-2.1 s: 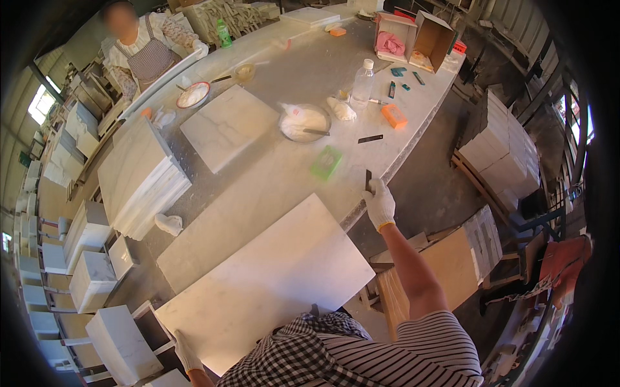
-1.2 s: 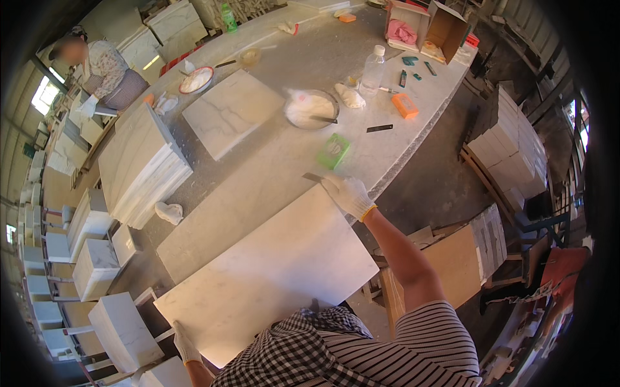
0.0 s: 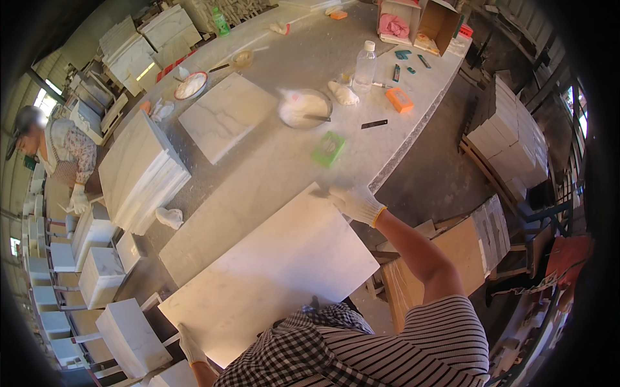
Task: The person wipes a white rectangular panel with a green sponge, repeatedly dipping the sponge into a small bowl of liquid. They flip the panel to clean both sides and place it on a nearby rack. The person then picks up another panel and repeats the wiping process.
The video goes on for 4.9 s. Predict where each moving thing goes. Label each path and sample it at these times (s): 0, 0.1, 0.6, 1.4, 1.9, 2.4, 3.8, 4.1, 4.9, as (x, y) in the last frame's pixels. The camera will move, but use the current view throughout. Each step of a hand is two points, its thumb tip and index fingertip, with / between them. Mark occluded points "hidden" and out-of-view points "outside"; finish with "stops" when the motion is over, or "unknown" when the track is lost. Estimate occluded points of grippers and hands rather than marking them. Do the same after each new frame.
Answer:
thin dark metal scraper blade: (322, 194) (324, 198) (322, 189) (330, 187) (324, 182) (313, 193) (220, 242) (167, 289) (166, 296)
left hand: (178, 324)/(186, 319) (177, 324)/(186, 319) (178, 324)/(186, 319) (177, 325)/(184, 320) (178, 325)/(187, 320) (179, 325)/(187, 320) (191, 316)/(205, 320) stops
right hand: (331, 198)/(335, 195) (333, 200)/(338, 198) (330, 192)/(333, 191) (339, 196)/(336, 190) (329, 197)/(318, 180) (321, 199)/(312, 186) (228, 235)/(232, 232) (169, 284)/(172, 279) (166, 288)/(170, 281)

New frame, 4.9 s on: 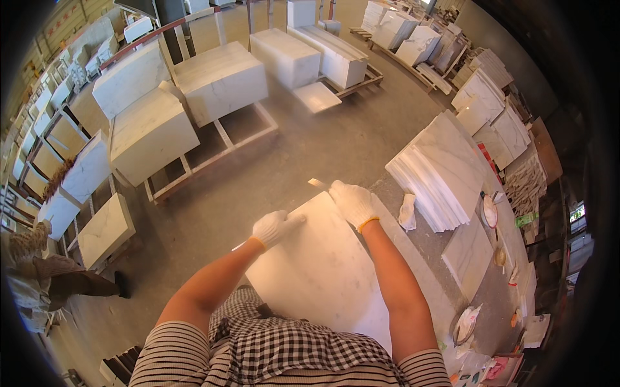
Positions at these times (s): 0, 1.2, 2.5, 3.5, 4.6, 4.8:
thin dark metal scraper blade: (321, 185) (321, 188) (328, 195) (323, 184) (404, 354) (369, 367)
left hand: (304, 218)/(286, 226) (304, 220)/(287, 225) (305, 215)/(288, 218) (291, 224)/(285, 222) (284, 199)/(279, 201) unknown
right hand: (332, 190)/(338, 194) (334, 196)/(329, 186) (327, 199)/(323, 204) (326, 209)/(320, 206) (399, 365)/(399, 362) (364, 378)/(364, 376)

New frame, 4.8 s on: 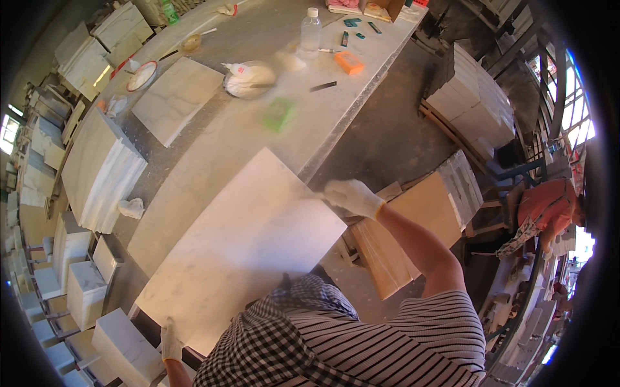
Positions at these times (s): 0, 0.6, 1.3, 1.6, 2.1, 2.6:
thin dark metal scraper blade: (313, 195) (334, 221) (340, 220) (335, 221) (336, 175) (309, 131)
right hand: (329, 198)/(328, 196) (349, 221)/(350, 220) (356, 223)/(355, 221) (350, 222)/(350, 221) (347, 183)/(347, 187) (317, 156)/(319, 151)

